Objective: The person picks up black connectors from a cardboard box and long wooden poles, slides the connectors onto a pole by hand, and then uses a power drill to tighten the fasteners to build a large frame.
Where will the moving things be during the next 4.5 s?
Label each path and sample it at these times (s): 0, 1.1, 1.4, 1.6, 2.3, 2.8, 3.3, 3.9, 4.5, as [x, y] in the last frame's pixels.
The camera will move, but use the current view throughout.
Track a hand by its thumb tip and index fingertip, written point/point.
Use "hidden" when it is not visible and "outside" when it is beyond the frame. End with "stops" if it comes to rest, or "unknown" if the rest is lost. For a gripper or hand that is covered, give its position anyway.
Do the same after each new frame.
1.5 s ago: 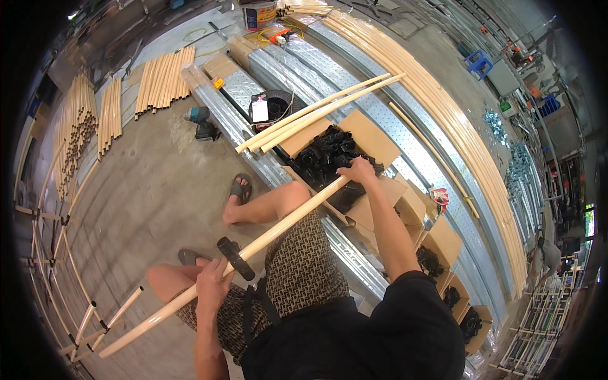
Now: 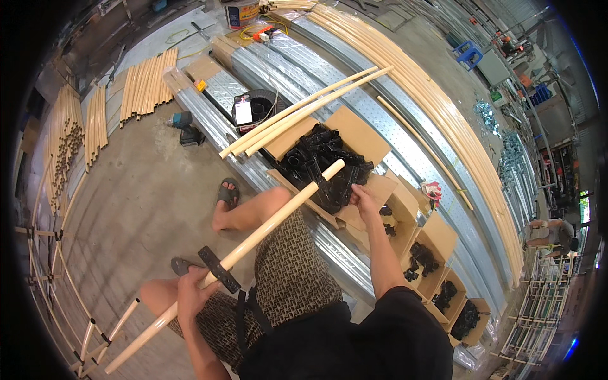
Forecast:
long beige pole: [231, 260] [217, 261] [227, 252] stops
black pipe connector: [350, 188] [346, 213] [355, 212] [360, 211] [356, 201] [363, 193] [358, 158] [348, 159] [334, 171]
left hand: [219, 287]/[212, 272] [214, 273]/[218, 272] [214, 270]/[218, 273] [213, 272]/[215, 274] [213, 273]/[217, 270] [213, 271]/[218, 267] [217, 275]/[219, 268] stops
right hand: [353, 184]/[352, 190] [347, 199]/[348, 211] [363, 195]/[363, 208] [369, 192]/[363, 204] [356, 191]/[358, 200] [368, 196]/[377, 188] [362, 166]/[362, 159] [347, 150]/[344, 148] [324, 168]/[333, 160]

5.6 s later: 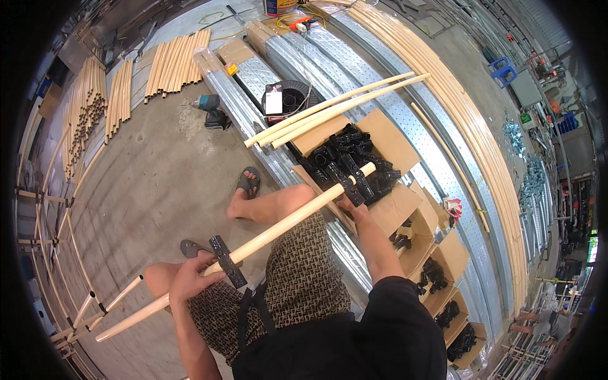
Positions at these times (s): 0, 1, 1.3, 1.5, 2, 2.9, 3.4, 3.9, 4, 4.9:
long beige pole: [237, 255] [237, 254] [236, 256] [239, 255] [205, 280] [170, 301] [174, 284] [177, 283] [176, 280] [188, 281]
black pipe connector: [346, 185] [354, 187] [346, 189] [347, 192] [324, 215] [304, 255] hidden hidden hidden hidden
black pipe connector: [361, 179] [365, 181] [357, 183] [357, 187] [331, 211] [313, 253] hidden hidden hidden hidden
black pipe connector: hidden hidden [367, 199] [382, 222] [286, 229] [203, 279] [104, 342] [102, 332] stops
black pipe connector: hidden hidden [378, 200] [394, 223] [314, 232] [202, 254] [197, 240] [206, 238] [207, 236] [202, 242]
left hand: [224, 278]/[221, 258] [229, 274]/[223, 253] [228, 277]/[220, 256] [225, 277]/[216, 257] [260, 286]/[258, 264] [202, 295]/[186, 293] [106, 344]/[106, 343] [97, 333]/[103, 332] [94, 329]/[101, 327] [105, 335]/[93, 327]
right hand: [338, 199]/[341, 197] [348, 186]/[347, 184] [373, 210]/[374, 206] [396, 235]/[393, 231] [327, 254]/[319, 234] [222, 274]/[216, 262] [206, 254]/[199, 241] [213, 251]/[209, 238] [214, 250]/[210, 236] [208, 254]/[202, 238]

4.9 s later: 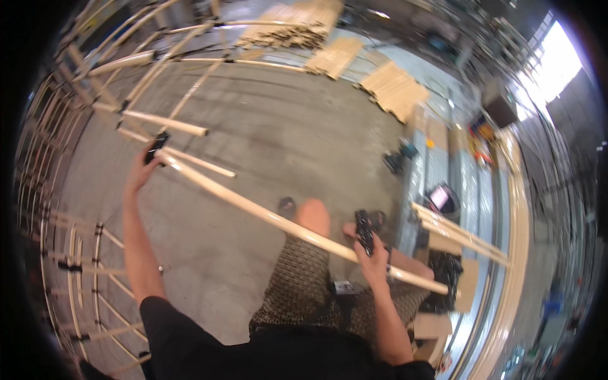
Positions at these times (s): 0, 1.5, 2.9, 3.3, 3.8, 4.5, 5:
long beige pole: [313, 237] [339, 249] [304, 228] stops
black pipe connector: [156, 148] [253, 205] [255, 203] [257, 205] [260, 206] stops
black pipe connector: [365, 233] [380, 236] [194, 170] [138, 145] [159, 141] [156, 146] [168, 141]
left hand: [158, 159]/[156, 139] [325, 235]/[324, 218] [199, 178]/[189, 171] [142, 143]/[135, 146] [156, 144]/[155, 138] [156, 155]/[153, 142] [162, 153]/[160, 137]
right hand: [359, 243]/[365, 230] [392, 245]/[375, 236] [352, 253]/[368, 234] [358, 256]/[361, 250] stops

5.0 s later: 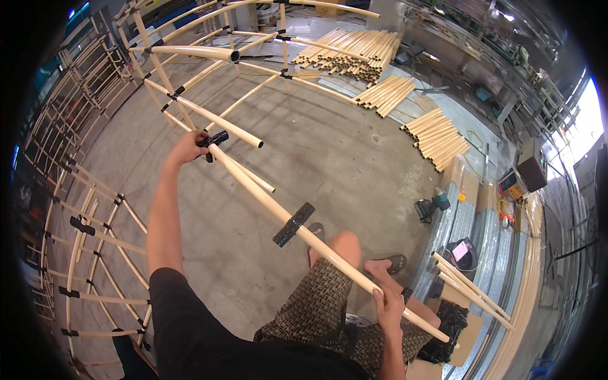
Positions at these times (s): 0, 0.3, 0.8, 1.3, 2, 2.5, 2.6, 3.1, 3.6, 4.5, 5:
long beige pole: [328, 254] [328, 258] [330, 260] [335, 264] [331, 260] [338, 253] [329, 249] [302, 236] [304, 235] [307, 232] [329, 162]
black pipe connector: [406, 294] [406, 295] [404, 295] [404, 297] [404, 292] [372, 244] [362, 238] [342, 212] [349, 221] [356, 222] [376, 153]
black pipe connector: hidden hidden [455, 337] [456, 339] [464, 330] [472, 252] [466, 237] [442, 188] [441, 191] [452, 200] [444, 135]
black pipe connector: hidden hidden [460, 340] [461, 341] [468, 333] [480, 250] [473, 235] [449, 184] [448, 187] [460, 197] [451, 134]
black pipe connector: [294, 224] [288, 227] [284, 225] [287, 224] [280, 223] [236, 237] [215, 244] [211, 250] [249, 247] [255, 241] [294, 172]
black pipe connector: [212, 142] [204, 146] [211, 155] [231, 171] [239, 185] [186, 222] [180, 237] [176, 264] [175, 263] [175, 244] [202, 197]
left hand: [204, 152]/[205, 136] [200, 162]/[201, 140] [205, 176]/[210, 151] [236, 200]/[226, 164] [239, 202]/[233, 179] [199, 236]/[185, 217] [205, 245]/[191, 230] [226, 251]/[214, 247] [254, 253]/[237, 241] [180, 241]/[169, 243] [206, 186]/[193, 193]
right hand: [375, 292]/[380, 286] [375, 292]/[379, 287] [372, 290]/[377, 286] [369, 294]/[378, 287] [368, 289]/[376, 285] [336, 259]/[342, 252] [328, 254]/[333, 247] [314, 239]/[313, 230] [351, 221]/[347, 223] [377, 201]/[371, 205] [390, 138]/[386, 142]

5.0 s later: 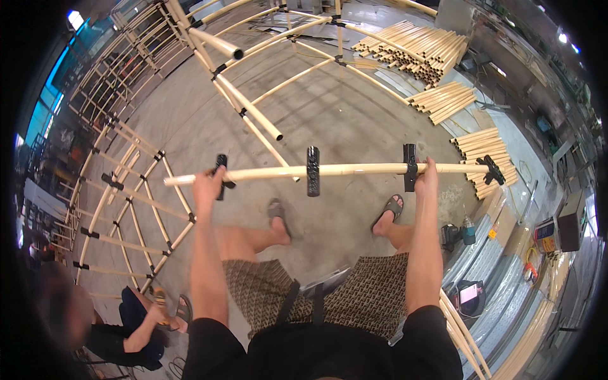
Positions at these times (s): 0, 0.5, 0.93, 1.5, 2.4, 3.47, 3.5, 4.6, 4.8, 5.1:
long beige pole: [351, 169] [375, 178] [371, 169] [371, 163] [371, 159] [366, 151] [364, 151] [362, 143] stops
black pipe connector: [410, 168] [417, 163] [410, 152] [405, 144] [403, 139] [395, 127] [393, 126] [388, 123] stops
black pipe connector: [489, 169] [476, 131] [459, 110] [449, 99] [446, 93] [437, 79] [436, 79] [431, 75] stops
black pipe connector: [497, 170] [481, 126] [463, 105] [452, 93] [450, 88] [440, 74] [439, 74] [435, 70] stops
black pipe connector: [313, 171] [353, 187] [354, 178] [353, 174] [353, 170] [347, 164] [347, 164] [344, 159] [341, 161] [340, 162]
black pipe connector: [220, 177] [289, 210] [300, 205] [303, 204] [303, 204] [300, 203] [299, 203] [303, 182] stops
left hand: [224, 167]/[214, 171] [290, 203]/[282, 209] [302, 198]/[292, 206] [303, 198]/[295, 204] [303, 197]/[295, 206] [300, 195]/[292, 203] [300, 195]/[292, 203] [350, 155]/[341, 162] [351, 160]/[344, 162] [348, 162]/[343, 161]
right hand: [429, 156]/[425, 159] [427, 146]/[428, 152] [420, 133]/[420, 140] [414, 126]/[413, 133] [411, 121]/[410, 127] [395, 114]/[399, 116] [395, 114]/[398, 116] [391, 111]/[391, 113] [388, 110]/[389, 111] [381, 120]/[391, 111]

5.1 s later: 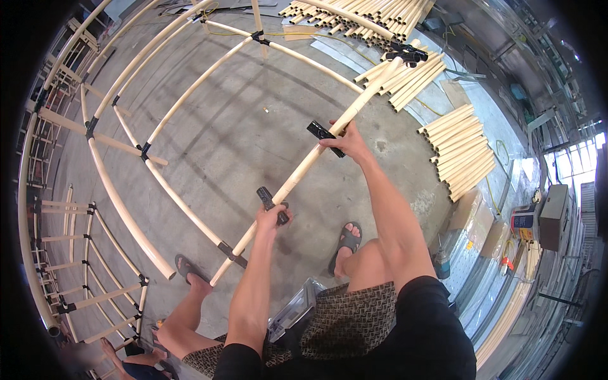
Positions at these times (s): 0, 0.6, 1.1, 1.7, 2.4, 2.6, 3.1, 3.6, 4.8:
long beige pole: [299, 173] [296, 170] [299, 166] [303, 162] [305, 161] [310, 161] [309, 161] [306, 166] [284, 171]
black pipe connector: [327, 140] [321, 132] [321, 131] [331, 119] [333, 120] [353, 108] [356, 99] [365, 93] [331, 83]
black pipe connector: [403, 56] [394, 54] [395, 53] [398, 52] [399, 52] [408, 55] [407, 51] [426, 38] outside
black pipe connector: [410, 50] [401, 48] [402, 47] [405, 46] [406, 47] [415, 50] [414, 45] [436, 29] hidden
black pipe connector: [233, 255] [231, 256] [230, 257] [231, 256] [232, 256] [233, 255] [231, 257] [230, 257] [220, 278]
right hand: [323, 142]/[338, 119] [325, 145]/[334, 141] [327, 144]/[338, 136] [337, 132]/[349, 127] [342, 132]/[352, 127] [358, 120]/[367, 116] [359, 111]/[364, 100] [369, 109]/[371, 93] [346, 116]/[346, 73]

